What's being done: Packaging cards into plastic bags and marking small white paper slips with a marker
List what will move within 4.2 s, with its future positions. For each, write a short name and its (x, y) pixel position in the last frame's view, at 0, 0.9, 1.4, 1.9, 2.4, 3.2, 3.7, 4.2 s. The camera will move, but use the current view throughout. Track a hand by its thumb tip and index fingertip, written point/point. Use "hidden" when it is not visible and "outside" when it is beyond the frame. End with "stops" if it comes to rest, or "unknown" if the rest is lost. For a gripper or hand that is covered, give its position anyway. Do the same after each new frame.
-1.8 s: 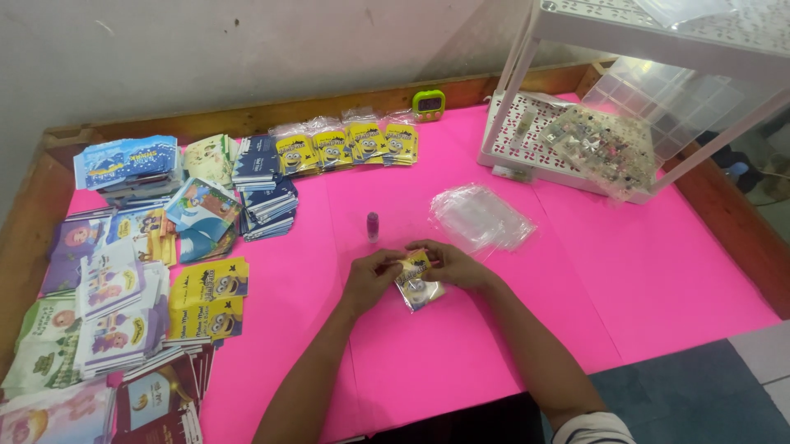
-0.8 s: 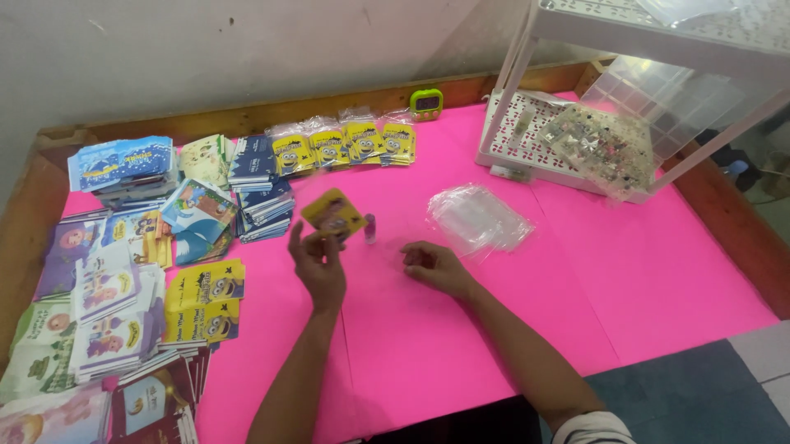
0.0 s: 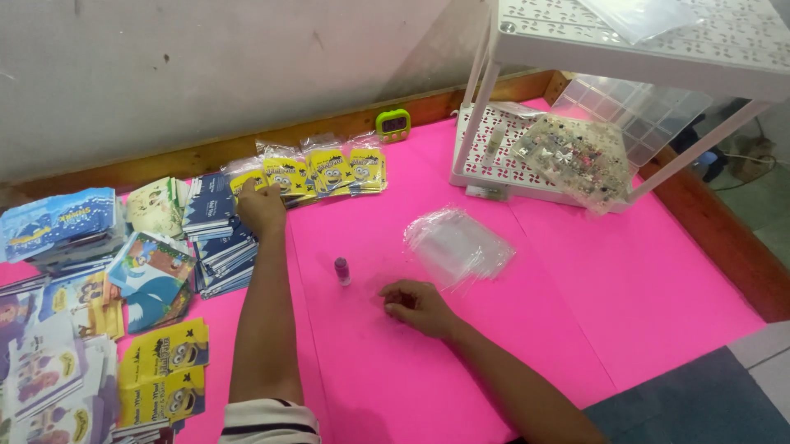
yellow Minion card in clear bag: (252, 186) (239, 202) stops
yellow Minion card with white back: (164, 349) (151, 356) (184, 364) (237, 354) (246, 369) (347, 311) (353, 321) (368, 340)
left hand: (274, 186)/(256, 180) (205, 320)/(186, 319) (255, 312)/(257, 295) (290, 360)/(267, 301) (252, 328)/(247, 309) (373, 331)/(370, 330) (339, 275)/(325, 258) (333, 283)/(325, 270)
right hand: (383, 308)/(380, 297) (376, 312)/(371, 300) (377, 310)/(373, 299) (377, 312)/(375, 300) (376, 314)/(374, 301) (376, 306)/(373, 286) stops

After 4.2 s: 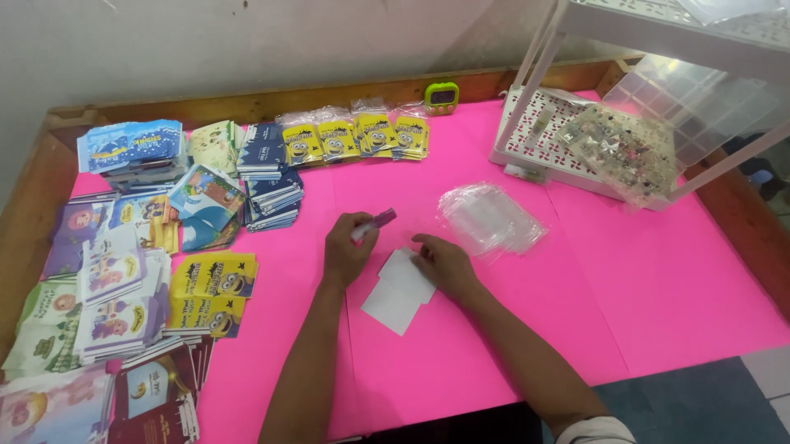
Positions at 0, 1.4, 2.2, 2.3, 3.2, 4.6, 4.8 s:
purple-capped glue stick: (374, 223) (431, 254) (401, 235) (398, 234) (388, 244) (376, 238) (375, 239)
left hand: (375, 231)/(370, 219) (435, 262)/(438, 247) (404, 243)/(403, 224) (402, 242)/(401, 223) (390, 254)/(400, 236) (381, 244)/(385, 221) (367, 247)/(387, 225)
right hand: (418, 259)/(414, 239) (427, 279)/(416, 230) (428, 278)/(420, 230) (428, 278)/(419, 232) (425, 279)/(414, 264) (427, 278)/(411, 249) (427, 279)/(415, 253)

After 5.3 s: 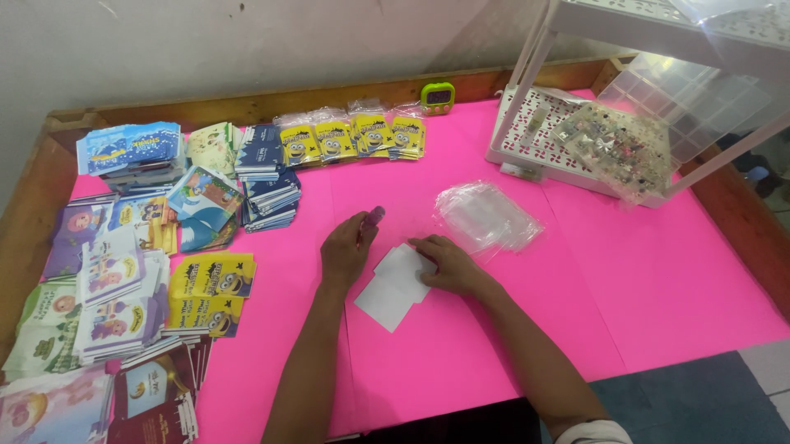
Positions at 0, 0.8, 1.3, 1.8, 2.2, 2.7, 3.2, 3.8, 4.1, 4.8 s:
left hand: (375, 224)/(368, 216) (375, 233)/(366, 224) (377, 267)/(371, 259) (380, 265)/(377, 261) (383, 269)/(385, 266) (388, 262)/(393, 255) (384, 274)/(391, 251) (387, 274)/(392, 265) stops
right hand: (424, 275)/(409, 242) (424, 276)/(407, 239) (424, 275)/(408, 245) (423, 276)/(408, 246) (424, 275)/(408, 246) (424, 276)/(408, 245) (424, 276)/(408, 244) (419, 269)/(413, 264) (416, 274)/(413, 272) (426, 272)/(422, 264)

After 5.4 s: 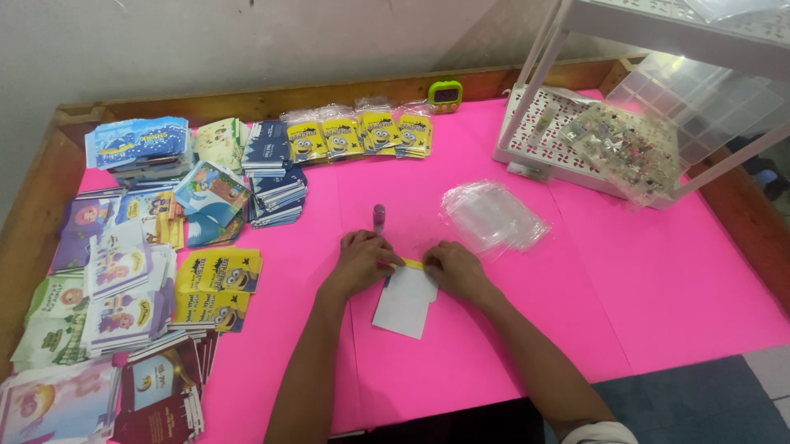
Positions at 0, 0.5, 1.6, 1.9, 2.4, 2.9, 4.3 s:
yellow Minion card with white back: (406, 297) (410, 294) (419, 274) (411, 266) (404, 255) (405, 256) (414, 257)
left hand: (390, 272)/(401, 266) (391, 272)/(399, 255) (396, 256)/(398, 247) (387, 256)/(396, 246) (390, 254)/(394, 247) (398, 264)/(397, 261) (408, 264)/(406, 246)
right hand: (426, 270)/(426, 264) (427, 263)/(427, 256) (431, 245)/(427, 239) (424, 251)/(424, 254) (419, 261)/(423, 264) (416, 263)/(410, 245) (445, 231)/(450, 214)

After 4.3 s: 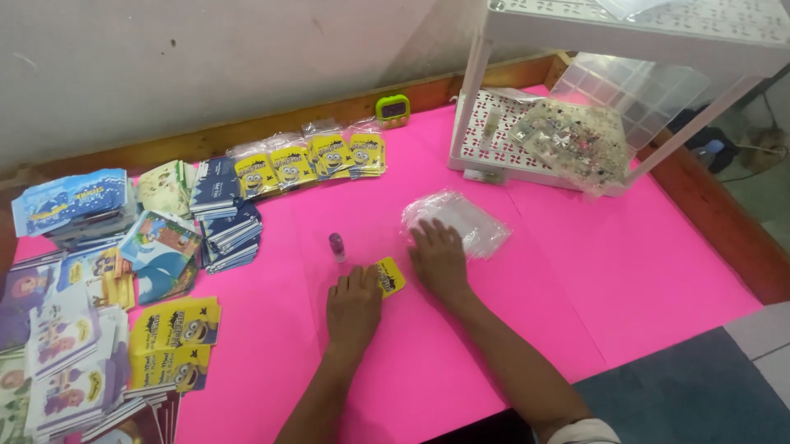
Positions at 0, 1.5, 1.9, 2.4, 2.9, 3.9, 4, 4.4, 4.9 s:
yellow Minion card with white back: (381, 279) (387, 268) (405, 269) (396, 278) (390, 288) (368, 269) (372, 271) (365, 266) (374, 271)
clear plastic bag: (452, 226) (383, 252) (407, 260) (398, 254) (395, 275) (415, 314) (419, 320) (412, 315) (409, 310)
left hand: (376, 287)/(371, 270) (369, 273)/(359, 255) (392, 294)/(378, 253) (383, 287)/(393, 274) (392, 289)/(388, 289) (368, 279)/(340, 246) (371, 278)/(358, 255) (368, 277)/(336, 252) (379, 284)/(350, 247)
right hand: (409, 248)/(412, 229) (399, 254)/(405, 232) (416, 239)/(416, 234) (421, 239)/(426, 235) (457, 225)/(399, 257) (402, 288)/(400, 282) (398, 296)/(397, 286) (396, 297)/(394, 287) (387, 288)/(392, 281)

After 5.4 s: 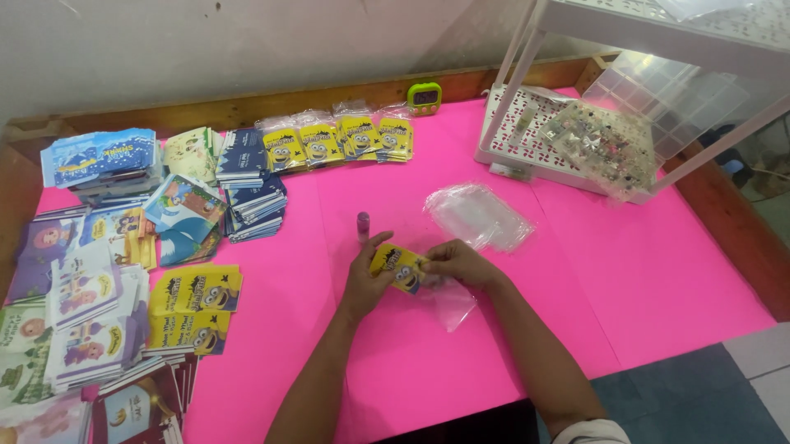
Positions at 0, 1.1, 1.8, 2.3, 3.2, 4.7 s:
yellow Minion card with white back: (400, 268) (419, 267) (423, 271) (416, 257) (423, 271) (412, 245)
clear plastic bag: (446, 298) (420, 270) (422, 270) (415, 255) (422, 268) (412, 240)
left hand: (393, 274)/(392, 235) (393, 256)/(392, 250) (407, 262)/(403, 247) (391, 253)/(387, 246) (401, 262)/(400, 255) (391, 252)/(379, 240)
right hand: (421, 270)/(417, 266) (419, 273)/(410, 260) (418, 270)/(409, 258) (420, 279)/(412, 254) (420, 266)/(415, 250) (420, 255)/(423, 240)

